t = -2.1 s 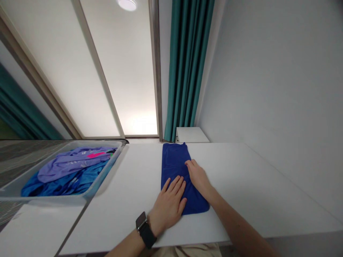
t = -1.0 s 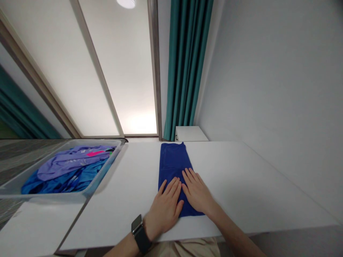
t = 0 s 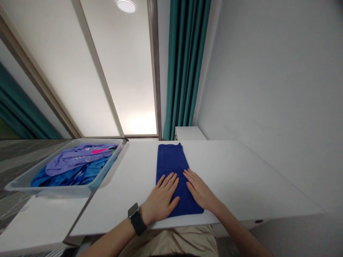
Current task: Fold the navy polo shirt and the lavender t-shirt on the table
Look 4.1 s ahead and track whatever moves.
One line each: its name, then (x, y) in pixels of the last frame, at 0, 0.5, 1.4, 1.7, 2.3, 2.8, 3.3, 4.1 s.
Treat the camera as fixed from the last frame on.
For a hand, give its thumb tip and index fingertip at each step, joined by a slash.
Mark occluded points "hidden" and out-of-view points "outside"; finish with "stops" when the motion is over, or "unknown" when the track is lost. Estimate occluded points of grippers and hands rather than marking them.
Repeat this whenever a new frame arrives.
navy polo shirt: (174, 177) (174, 178) (174, 176) (176, 188) (177, 173) (173, 169) (173, 173) (173, 172)
left hand: (178, 198)/(181, 180) (174, 222)/(184, 200) (170, 207)/(175, 202) (166, 203)/(174, 202) (149, 175)/(164, 176) (163, 174)/(163, 183) (161, 177)/(159, 172) (160, 177)/(161, 172)
right hand: (186, 182)/(182, 173) (192, 216)/(184, 191) (194, 208)/(187, 198) (198, 214)/(186, 206) (189, 160)/(187, 157) (179, 152)/(179, 152) (178, 154)/(179, 148) (189, 175)/(187, 165)

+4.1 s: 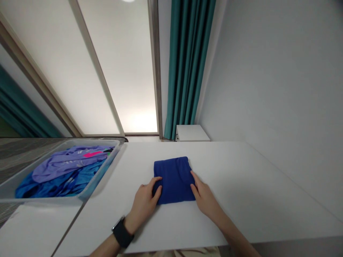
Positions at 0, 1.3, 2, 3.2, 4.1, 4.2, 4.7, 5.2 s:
left hand: (160, 186)/(161, 179) (171, 173)/(172, 163) (154, 161)/(157, 165) (158, 164)/(155, 170) (156, 163)/(155, 169) (155, 163)/(154, 170) stops
right hand: (193, 183)/(190, 171) (178, 171)/(180, 160) (180, 166)/(178, 157) (173, 157)/(175, 159) (175, 153)/(174, 158) (174, 154)/(175, 159) (175, 155)/(175, 161) (173, 157)/(173, 160)

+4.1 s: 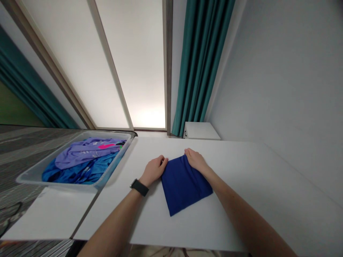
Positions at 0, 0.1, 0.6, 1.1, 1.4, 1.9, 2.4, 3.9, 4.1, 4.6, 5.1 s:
navy polo shirt: (184, 183) (185, 184) (183, 184) (182, 184) (187, 186) (188, 185) (191, 182) stops
left hand: (167, 159)/(165, 165) (165, 159)/(164, 165) (165, 160)/(164, 167) (165, 160)/(162, 167) (167, 164)/(165, 169) (173, 165)/(176, 164) (178, 174)/(178, 169) (202, 233)/(201, 209) (203, 232)/(201, 208) (205, 233)/(202, 208) (203, 227)/(201, 207)
right hand: (185, 150)/(185, 156) (185, 151)/(185, 157) (186, 153)/(185, 158) (183, 154)/(183, 158) (182, 154)/(181, 153) (186, 167)/(184, 159) (194, 182)/(189, 178) (203, 202)/(200, 206) (204, 202)/(200, 204) (203, 200)/(201, 205) (204, 203)/(200, 203)

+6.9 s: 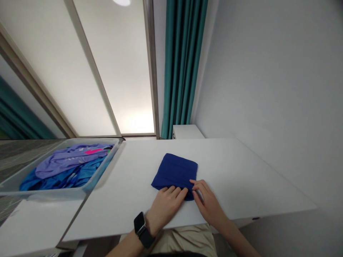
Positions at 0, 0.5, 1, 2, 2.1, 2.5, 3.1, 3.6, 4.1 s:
left hand: (182, 198)/(186, 193) (182, 198)/(184, 198) (185, 200)/(184, 204) (178, 177)/(179, 166) (177, 180)/(177, 167) (176, 171)/(179, 160) (167, 164)/(171, 162) (158, 162)/(162, 160) (155, 162)/(156, 161)
right hand: (196, 191)/(192, 192) (194, 198)/(188, 193) (196, 198)/(188, 190) (181, 178)/(178, 165) (180, 180)/(178, 167) (183, 173)/(182, 162) (178, 170)/(178, 159) (170, 171)/(168, 162) (165, 161)/(157, 160)

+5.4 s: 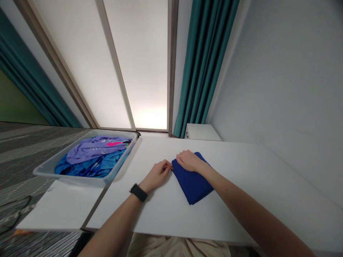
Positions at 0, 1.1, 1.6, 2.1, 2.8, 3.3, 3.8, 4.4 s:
left hand: (170, 167)/(172, 169) (172, 170)/(178, 162) (172, 170)/(178, 163) (171, 169)/(176, 160) (171, 167)/(176, 162) (178, 175)/(182, 165) (193, 193)/(185, 166) (171, 164)/(173, 154)
right hand: (176, 158)/(178, 161) (185, 149)/(187, 156) (186, 151)/(189, 157) (182, 159)/(182, 161) (180, 180)/(180, 163) (187, 171)/(186, 160) (191, 169)/(193, 156) (210, 163)/(207, 157)

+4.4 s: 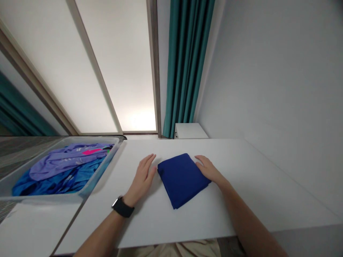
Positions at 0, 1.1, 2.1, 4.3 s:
left hand: (155, 167)/(158, 156) (178, 181)/(176, 162) (198, 171)/(194, 156) (169, 189)/(166, 164)
right hand: (196, 162)/(194, 156) (195, 158)/(193, 151) (203, 149)/(191, 147) (198, 152)/(190, 151)

